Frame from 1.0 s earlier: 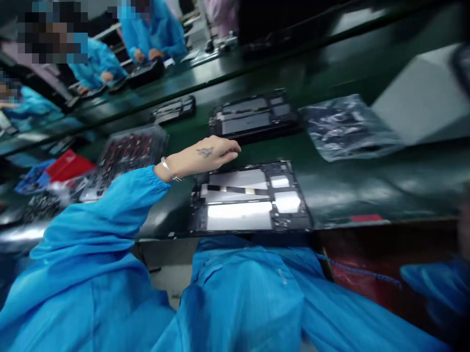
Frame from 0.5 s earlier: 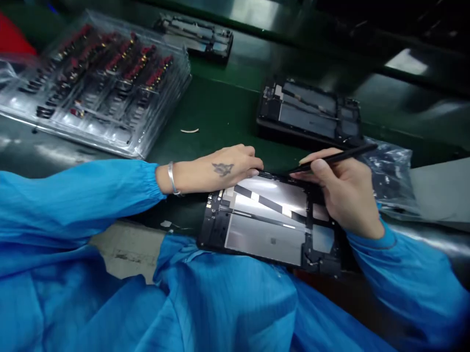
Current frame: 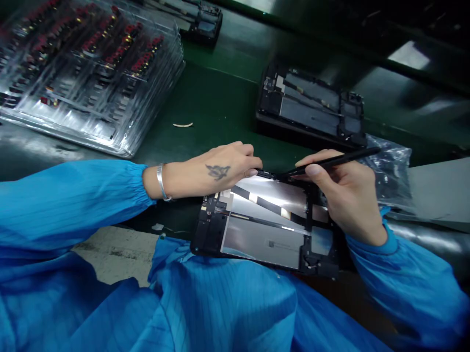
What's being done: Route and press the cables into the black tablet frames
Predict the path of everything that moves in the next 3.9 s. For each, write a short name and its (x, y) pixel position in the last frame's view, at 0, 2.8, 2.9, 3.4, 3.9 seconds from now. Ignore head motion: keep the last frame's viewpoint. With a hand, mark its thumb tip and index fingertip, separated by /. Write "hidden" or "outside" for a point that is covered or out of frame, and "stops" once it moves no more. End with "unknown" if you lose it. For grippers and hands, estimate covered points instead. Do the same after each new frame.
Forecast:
black tablet frame: (266, 225) (274, 232) stops
black tweezers: (332, 161) (301, 171) (295, 175) (337, 145) (317, 168)
thin black flex cable: hidden hidden hidden (318, 115) (295, 156)
left hand: (255, 173)/(255, 173) (208, 92)/(218, 108) (275, 159)/(268, 154) (316, 183)/(313, 161) (294, 149)/(275, 157)
right hand: (304, 163)/(296, 165) (287, 158)/(269, 176) (292, 152)/(281, 180) (301, 148)/(288, 159) (292, 164)/(286, 183)

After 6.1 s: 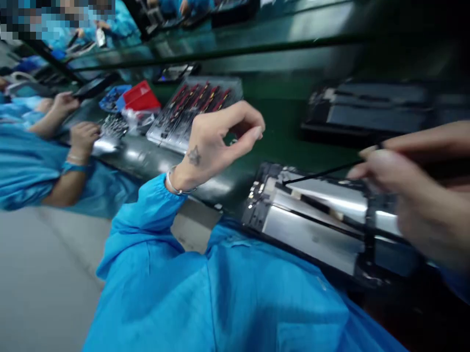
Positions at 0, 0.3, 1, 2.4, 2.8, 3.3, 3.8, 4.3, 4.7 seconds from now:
black tablet frame: (330, 223) (330, 223) (330, 223) (323, 215) (323, 219) (323, 220) (322, 220) (320, 223) (318, 224)
black tweezers: hidden hidden hidden (393, 202) (403, 204) (398, 200) (403, 198) (396, 202) (393, 203)
thin black flex cable: hidden hidden hidden (337, 179) (344, 188) (346, 182) (348, 183) stops
left hand: (262, 132)/(264, 140) (217, 211)/(221, 210) (257, 199)/(261, 188) (292, 173)/(292, 175) (299, 176)/(291, 181) (311, 188)/(316, 187) (308, 187)/(312, 188) (306, 186)/(328, 186) (310, 187)/(329, 185)

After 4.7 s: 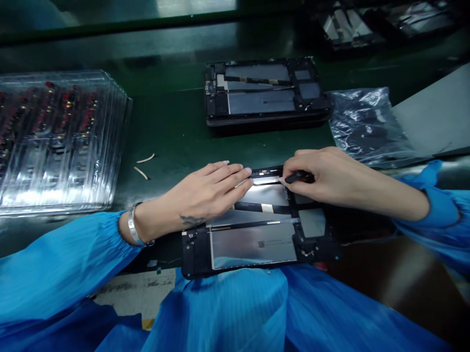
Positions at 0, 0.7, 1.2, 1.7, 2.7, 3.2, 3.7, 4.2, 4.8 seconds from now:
black tablet frame: (258, 221) (260, 229) (262, 238) (257, 242) hidden (302, 184) (252, 224) (263, 228) (245, 222)
black tweezers: (299, 177) (308, 166) (301, 328) (277, 266) outside (395, 181) hidden (290, 258) (290, 252)
thin black flex cable: (267, 183) (270, 192) (273, 202) stops
black protective sheet: hidden hidden hidden hidden (203, 259) (203, 259) (203, 259) (203, 259) (151, 266)
left hand: (237, 194)/(252, 182) (256, 184)/(272, 177) (255, 166)/(250, 171) (261, 167)/(254, 164) (262, 95)/(217, 158) (237, 120)/(215, 159) (250, 139)/(239, 122) (179, 191)/(181, 177) (178, 218)/(150, 160)
right hand: (288, 180)/(287, 184) (300, 172)/(297, 175) outside/(242, 275) (259, 276)/(238, 275) (384, 161)/(388, 133) (340, 157)/(328, 144) (366, 268)/(357, 235) (284, 264)/(256, 258) (263, 258)/(252, 254)

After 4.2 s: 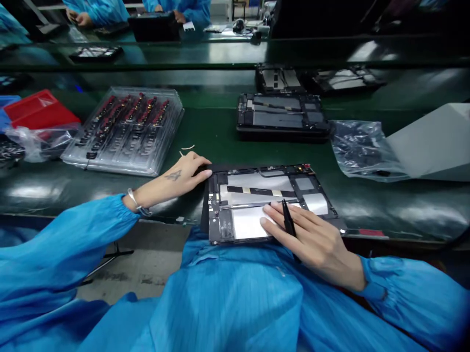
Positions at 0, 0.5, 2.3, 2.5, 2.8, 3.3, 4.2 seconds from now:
black tablet frame: (270, 202) (258, 188) hidden (145, 81) stops
black tablet frame: (279, 78) (279, 78) hidden hidden hidden hidden (293, 194)
black tweezers: (289, 225) (290, 218) outside outside (444, 176) (429, 176) outside
black protective sheet: (206, 210) (194, 203) hidden hidden hidden hidden hidden
left hand: (210, 170)/(210, 165) (218, 173)/(198, 143) unknown
right hand: (285, 232)/(263, 221) (268, 226)/(261, 214) outside (443, 178)/(456, 169) (410, 170)/(405, 169) (401, 169)/(396, 167) (433, 183)/(427, 179)

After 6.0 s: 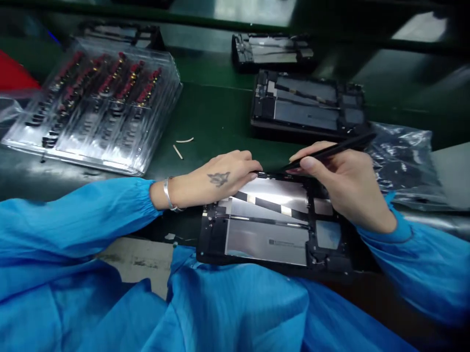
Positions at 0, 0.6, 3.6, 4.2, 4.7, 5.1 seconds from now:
black tablet frame: (273, 223) (271, 221) (282, 242) stops
black tweezers: (327, 153) (318, 157) hidden hidden (333, 155) (309, 176)
left hand: (257, 176)/(259, 176) (258, 176)/(261, 175) (193, 76)/(205, 81) (290, 210)/(292, 195) (288, 193)/(284, 182) (268, 159)/(256, 166)
right hand: (299, 158)/(293, 161) (289, 164)/(285, 167) unknown

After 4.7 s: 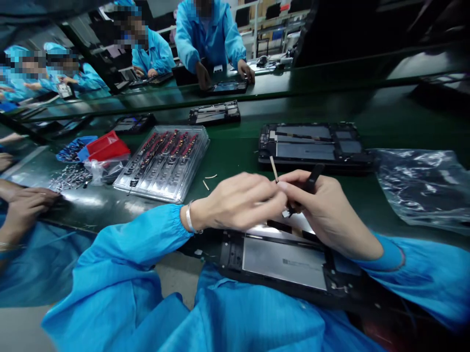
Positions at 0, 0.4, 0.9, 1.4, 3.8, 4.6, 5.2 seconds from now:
black tablet frame: (290, 256) (290, 256) (290, 256) (290, 256) (290, 256) (290, 256) (292, 242)
black tweezers: (312, 180) (300, 196) (305, 187) (309, 185) (341, 192) (327, 189) (339, 211)
thin black flex cable: (279, 188) (275, 186) (272, 187) (272, 186) (280, 214) (285, 178) (296, 209)
beige backing strip: (274, 168) (275, 170) (212, 162) hidden (207, 184) stops
left hand: (282, 208)/(281, 201) (266, 185)/(260, 191) (210, 172)/(208, 176) (252, 177)/(253, 179) (217, 264)/(216, 246) (288, 172)/(278, 177) (258, 202)/(256, 204)
right hand: (274, 185)/(275, 188) (275, 190)/(270, 194) (272, 192)/(274, 197) (270, 189)/(271, 193) (291, 190)/(293, 196) (287, 183)/(288, 190) (312, 210)/(318, 217)

